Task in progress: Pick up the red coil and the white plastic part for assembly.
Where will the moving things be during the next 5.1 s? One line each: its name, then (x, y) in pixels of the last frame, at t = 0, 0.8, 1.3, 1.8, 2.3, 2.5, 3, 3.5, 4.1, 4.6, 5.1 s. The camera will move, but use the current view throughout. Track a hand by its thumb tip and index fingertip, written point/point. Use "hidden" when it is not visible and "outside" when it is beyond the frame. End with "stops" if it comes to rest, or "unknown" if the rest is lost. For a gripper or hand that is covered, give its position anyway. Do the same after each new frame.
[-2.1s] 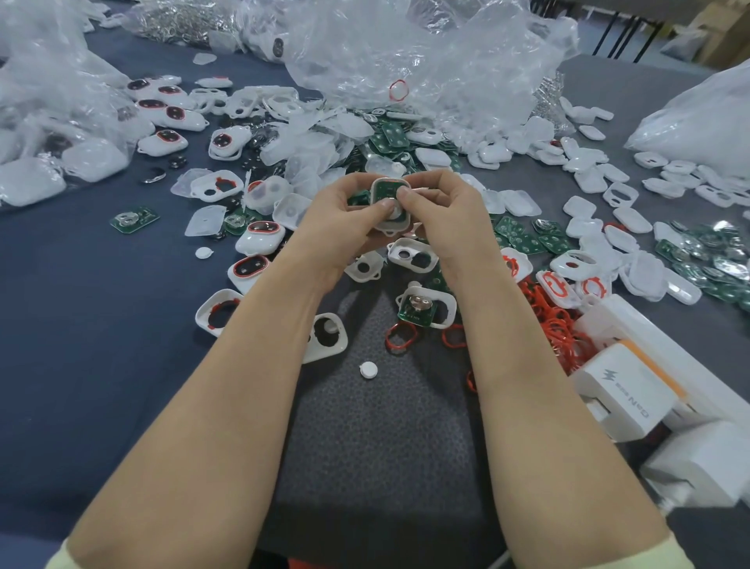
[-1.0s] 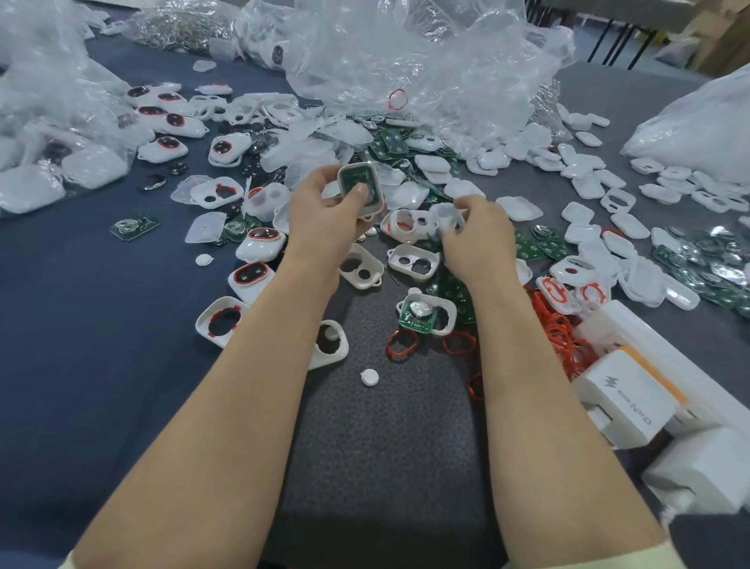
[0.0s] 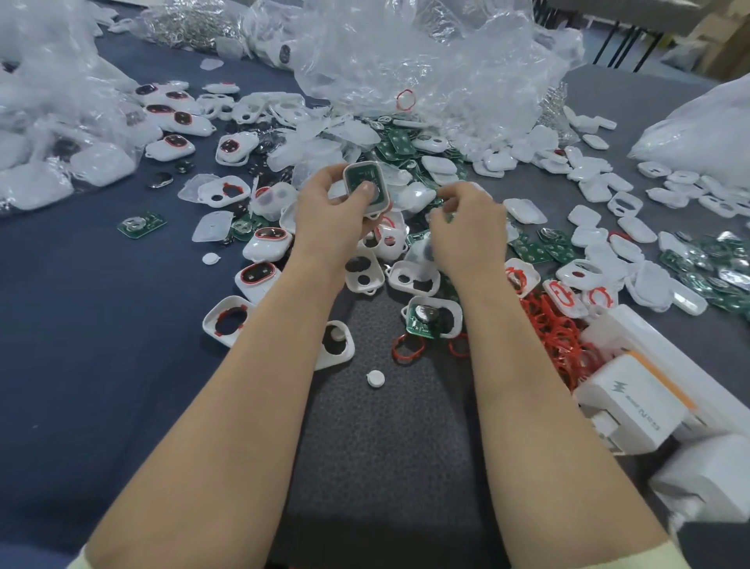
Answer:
white device shell with green circuit board: (367, 189) (366, 193) (376, 191) (377, 188) (379, 188) (381, 190) (384, 194) (384, 198) (397, 207) (385, 198) (381, 193)
white plastic back cover: (443, 205) (432, 189) (404, 181) (442, 182) (447, 188) (444, 188) (439, 180) (428, 179) (406, 204) (387, 193) (383, 189)
left hand: (368, 188)/(357, 170) (367, 195)/(362, 173) (384, 192)/(381, 170) (379, 192)/(374, 170) (379, 188)/(378, 176) (381, 187)/(383, 178) (388, 195)/(383, 176) (389, 198)/(388, 179) (381, 196)/(404, 186) (363, 193)/(378, 178) (362, 178)/(370, 172)
right hand: (441, 205)/(439, 189) (429, 193)/(440, 174) (427, 194)/(424, 165) (447, 189)/(453, 167) (446, 192)/(451, 171) (446, 184)/(457, 177) (450, 176)/(455, 160) (439, 175)/(446, 167) (412, 187)/(404, 181) (378, 196)/(388, 169) (368, 202)/(382, 167)

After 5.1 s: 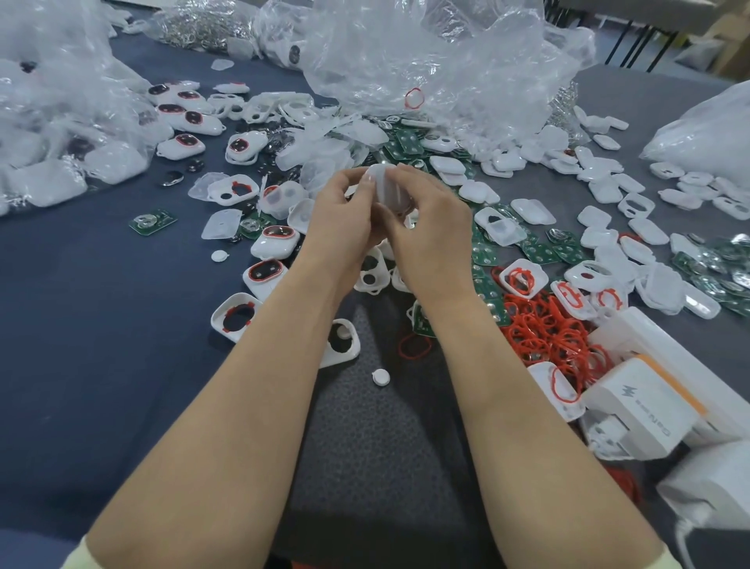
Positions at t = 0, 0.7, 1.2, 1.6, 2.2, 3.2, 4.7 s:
white plastic back cover: (389, 189) (385, 191) (387, 180) (398, 167) (443, 180) (428, 216) (382, 187)
left hand: (368, 177)/(376, 172) (365, 186)/(377, 176) (368, 180)/(383, 171) (374, 181)/(385, 174) (381, 192)/(375, 179) (377, 194)/(367, 180) (353, 178)/(371, 166)
right hand: (373, 202)/(388, 167) (369, 210)/(386, 176) (383, 190)/(387, 167) (399, 177)/(404, 165) (467, 177)/(453, 178) (430, 220)/(436, 210) (371, 199)/(385, 183)

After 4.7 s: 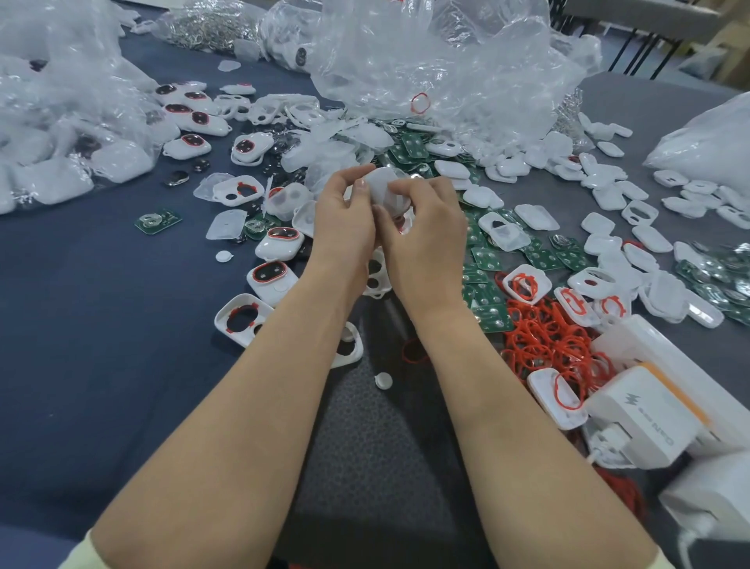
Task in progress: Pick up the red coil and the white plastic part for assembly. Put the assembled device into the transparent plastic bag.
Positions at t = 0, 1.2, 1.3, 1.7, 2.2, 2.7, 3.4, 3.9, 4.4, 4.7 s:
white device shell with green circuit board: (386, 194) (398, 193) (396, 193) (417, 201) (416, 196) (414, 195) (409, 187) (414, 188) (413, 194) (409, 194)
white plastic back cover: (388, 190) (398, 192) (396, 192) (417, 199) (416, 194) (414, 198) hidden hidden hidden hidden
left hand: (358, 181)/(377, 170) (394, 191)/(405, 163) (395, 190)/(406, 163) (419, 200)/(407, 180) (408, 201)/(397, 197) (393, 171)/(399, 187) (402, 193)/(398, 187) (406, 193)/(405, 187) (393, 192)/(403, 185) (395, 196)/(396, 186)
right hand: (377, 202)/(390, 186) (405, 202)/(415, 197) (403, 204)/(412, 200) (429, 183)/(417, 181) (417, 198)/(408, 185) (424, 206)/(404, 181) (426, 196)/(425, 174) (418, 197)/(414, 183) (410, 206)/(411, 198) (407, 204)/(416, 196)

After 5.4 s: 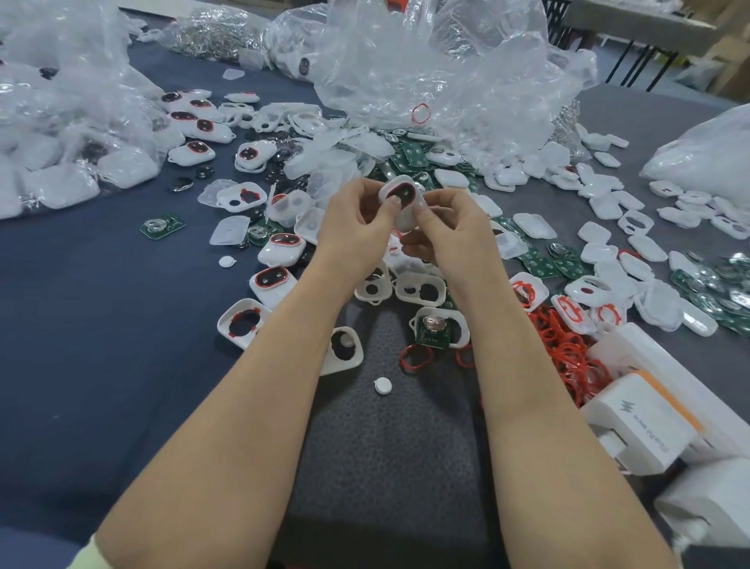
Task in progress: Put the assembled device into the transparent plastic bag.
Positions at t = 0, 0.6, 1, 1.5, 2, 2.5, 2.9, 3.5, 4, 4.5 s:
white device shell with green circuit board: (401, 201) (413, 201) (417, 202) (403, 202) (413, 205) (412, 206) (405, 211) (409, 214) (409, 203) (404, 200)
right hand: (415, 203)/(417, 203) (417, 198)/(413, 192) (421, 198)/(416, 193) (411, 206)/(402, 189) (415, 202)/(415, 198) (416, 204)/(413, 201) (420, 204)/(403, 196) (416, 202)/(410, 206) (409, 211)/(406, 209) (401, 207)/(396, 201)

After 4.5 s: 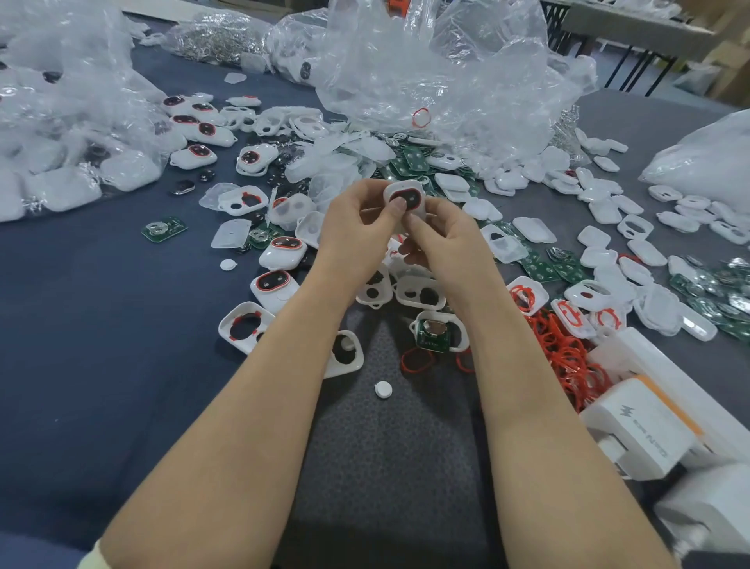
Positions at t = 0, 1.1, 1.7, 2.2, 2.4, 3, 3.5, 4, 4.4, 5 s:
white device shell with green circuit board: (405, 204) (412, 208) (402, 212) (403, 207) (407, 207) (414, 207) (410, 210) (373, 180) (45, 71) (35, 78)
left hand: (402, 199)/(402, 192) (402, 209)/(410, 192) (396, 200)/(396, 194) (395, 200)/(396, 192) (398, 201)/(400, 192) (402, 202)/(408, 188) (397, 201)/(406, 187) (348, 163)/(344, 154) outside (163, 131)/(165, 117)
right hand: (402, 211)/(397, 205) (418, 204)/(412, 200) (419, 204)/(407, 197) (417, 206)/(410, 200) (416, 206)/(412, 199) (419, 205)/(416, 203) (408, 219)/(409, 210) (370, 189)/(372, 175) (23, 75)/(30, 74) (246, 189)/(257, 192)

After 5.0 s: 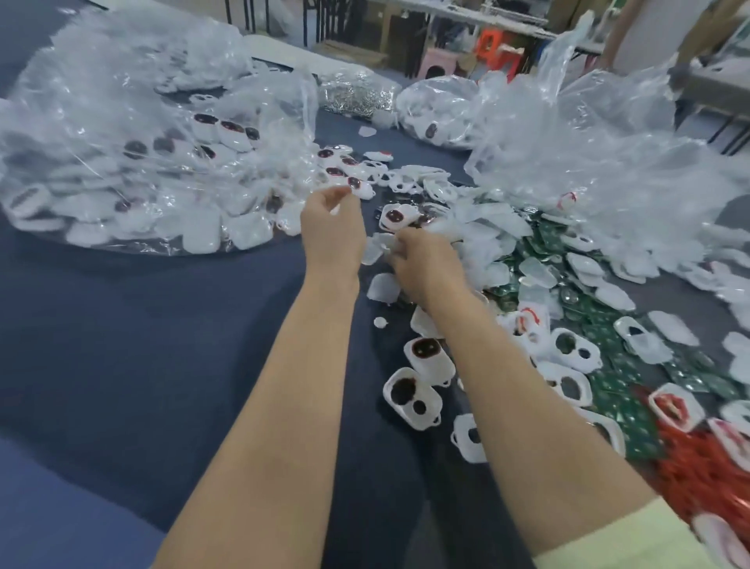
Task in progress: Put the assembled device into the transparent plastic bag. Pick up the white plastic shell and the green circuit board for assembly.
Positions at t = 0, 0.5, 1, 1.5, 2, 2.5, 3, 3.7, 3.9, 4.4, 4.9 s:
white shell with red-rimmed black insert: (412, 399) (412, 399) (413, 398) (402, 294) stops
white shell with two holes: (471, 438) (471, 438) (471, 438) (471, 438) (487, 450) (549, 284) (539, 274) (541, 283) (499, 267) (534, 275) (534, 271)
red plastic ring: hidden hidden hidden hidden hidden hidden hidden (513, 341) (513, 341) (519, 340) (566, 304)
left hand: (349, 197)/(351, 185) (379, 229)/(385, 216) (365, 238)/(367, 223) (379, 228)/(387, 210) (494, 246)/(515, 237) (557, 277)/(563, 276) (545, 263)/(537, 269) (536, 275)/(539, 283) (497, 257)/(503, 267) (538, 268)/(540, 279) (531, 272)/(540, 272)
right hand: (394, 248)/(399, 251) (436, 262)/(436, 242) (401, 365)/(399, 324) (436, 284)/(439, 262) (479, 425)/(485, 412) (582, 318)/(583, 306) (527, 476)/(543, 459) (556, 351)/(564, 327) (565, 335)/(570, 308) (511, 338)/(518, 336) (572, 313)/(567, 312)

